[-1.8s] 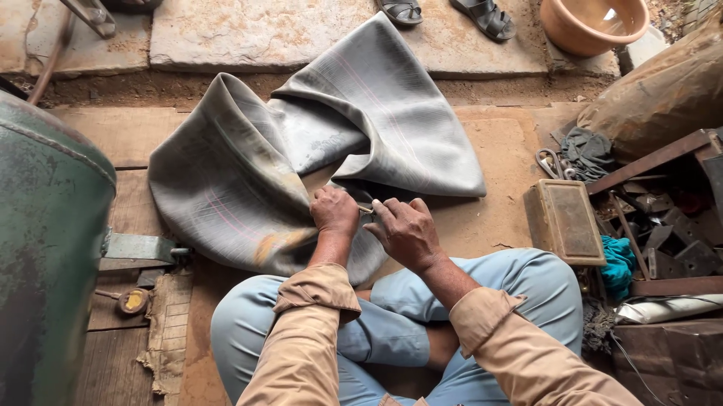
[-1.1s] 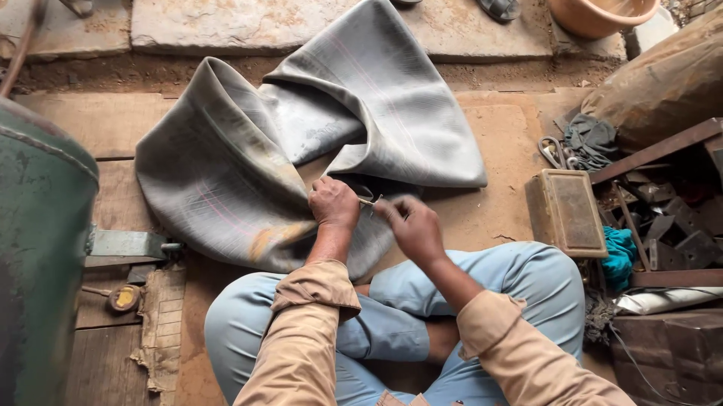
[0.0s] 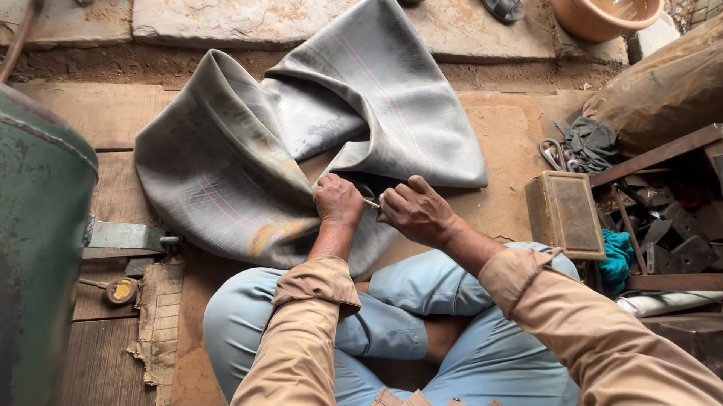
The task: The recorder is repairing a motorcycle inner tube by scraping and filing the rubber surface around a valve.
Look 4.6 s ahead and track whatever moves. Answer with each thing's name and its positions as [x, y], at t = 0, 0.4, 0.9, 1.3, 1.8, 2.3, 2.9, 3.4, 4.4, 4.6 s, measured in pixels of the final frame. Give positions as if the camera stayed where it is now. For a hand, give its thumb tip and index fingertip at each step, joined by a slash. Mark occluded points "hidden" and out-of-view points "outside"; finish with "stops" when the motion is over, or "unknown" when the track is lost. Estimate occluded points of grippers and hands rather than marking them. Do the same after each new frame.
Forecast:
right hand: [379, 216]/[387, 202] [372, 211]/[391, 196] [378, 196]/[387, 214] [391, 210]/[375, 193] [368, 209]/[380, 210] [367, 202]/[383, 211] [376, 222]/[382, 192] [375, 205]/[390, 197] [372, 196]/[383, 214] [364, 205]/[378, 219]

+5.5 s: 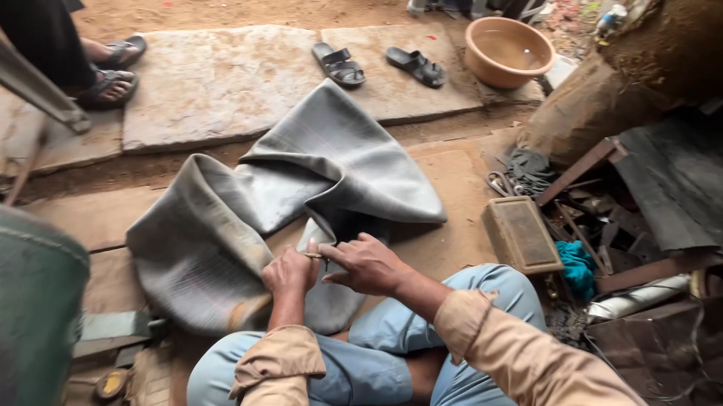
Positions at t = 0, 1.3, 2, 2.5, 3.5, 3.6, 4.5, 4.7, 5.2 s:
small metal cross-shaped valve tool: [324, 259] [341, 262] [336, 268] [343, 274] [347, 269] [341, 266] [343, 262] [343, 263] [330, 265]
left hand: [318, 241]/[297, 256] [312, 245]/[308, 258] [314, 251]/[309, 259] [319, 253]/[310, 263] [314, 249]/[311, 256] [311, 247]/[309, 255] [311, 248]/[311, 255] [312, 252]/[310, 258] [311, 251]/[306, 259]
right hand: [327, 280]/[320, 247] [325, 277]/[346, 270] [341, 288]/[332, 259] [348, 291]/[356, 266] [347, 266]/[347, 274] [338, 274]/[348, 252] [332, 261]/[333, 275] [338, 262]/[346, 271] [337, 284]/[319, 250]

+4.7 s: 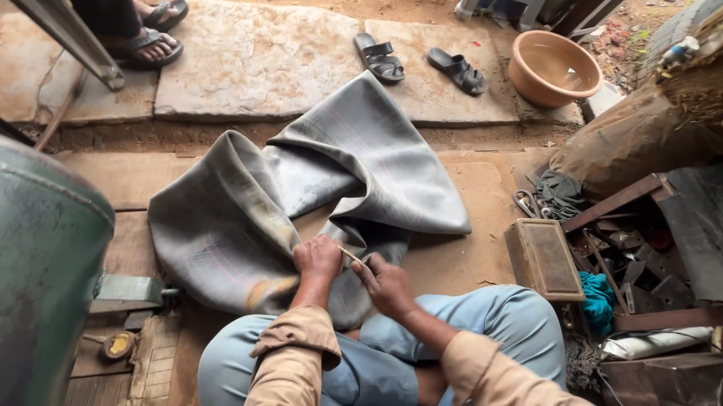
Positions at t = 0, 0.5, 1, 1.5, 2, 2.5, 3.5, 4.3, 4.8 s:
right hand: [361, 263]/[366, 272] [359, 284]/[346, 248] [353, 283]/[369, 266] [348, 260]/[356, 273] [354, 287]/[355, 246] [355, 280]/[363, 257] [348, 278]/[348, 244] [340, 272]/[357, 275] [356, 272]/[369, 230]

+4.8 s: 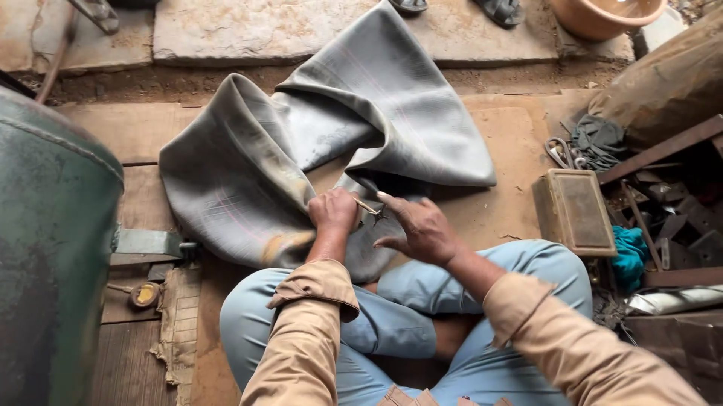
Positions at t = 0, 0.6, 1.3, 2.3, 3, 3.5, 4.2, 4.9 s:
right hand: [375, 231]/[388, 187] [370, 234]/[387, 215] [377, 231]/[389, 190] [358, 239]/[383, 234] [378, 236]/[365, 196] [375, 238]/[387, 218] [376, 237]/[387, 217] [360, 218]/[374, 228]

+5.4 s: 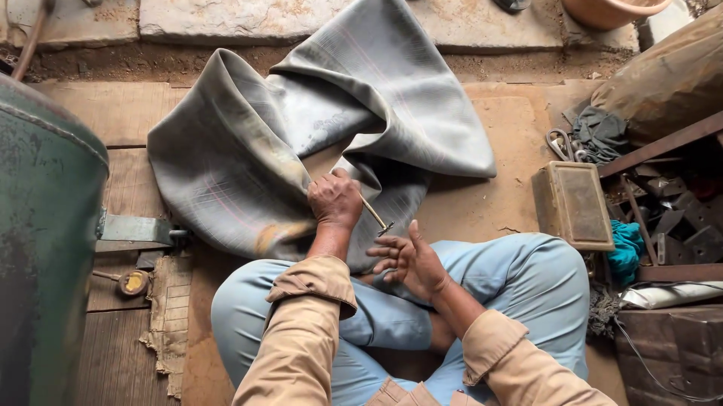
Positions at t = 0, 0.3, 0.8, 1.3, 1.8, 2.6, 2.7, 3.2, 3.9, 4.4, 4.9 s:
small metal cross-shaped valve tool: [385, 229] [384, 228] [385, 227] [387, 224] [386, 211] [384, 215] [383, 218] [381, 223] [388, 215] stops
left hand: [348, 178]/[336, 179] [347, 177]/[336, 179] [349, 177]/[337, 178] [349, 183]/[341, 184] [346, 189]/[346, 193] [346, 184]/[341, 190] [347, 185]/[341, 190] [344, 187]/[339, 188] [346, 181]/[340, 182] stops
right hand: [410, 225]/[379, 238] [411, 215]/[357, 240] [406, 212]/[362, 240] [383, 225]/[399, 214] [376, 216]/[391, 221] [382, 210]/[381, 224] [382, 213]/[381, 228] [384, 206]/[366, 235] [376, 235]/[393, 190] [383, 208]/[367, 223] [393, 217]/[380, 227]

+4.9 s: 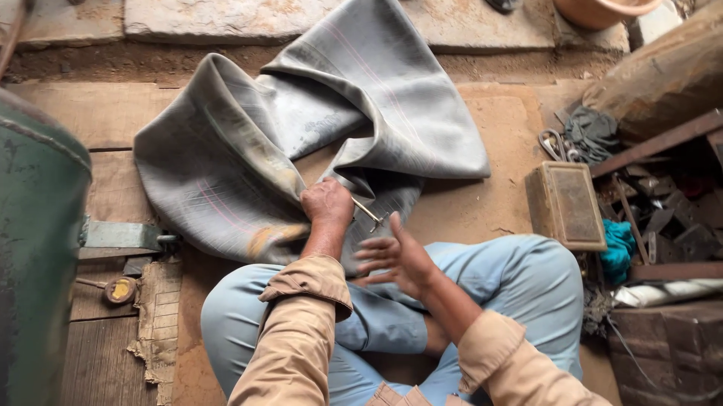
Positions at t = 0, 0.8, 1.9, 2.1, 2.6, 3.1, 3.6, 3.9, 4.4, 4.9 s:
small metal cross-shaped valve tool: [378, 222] [367, 205] [375, 226] [375, 230] [368, 226] [377, 220] stops
right hand: [383, 224]/[372, 233] [365, 233]/[384, 207] [387, 204]/[345, 235] [380, 210]/[347, 231] [374, 217]/[357, 233] [380, 231]/[377, 221] [387, 205]/[366, 222] [367, 226]/[376, 205] [389, 204]/[351, 236] [370, 224]/[367, 227]

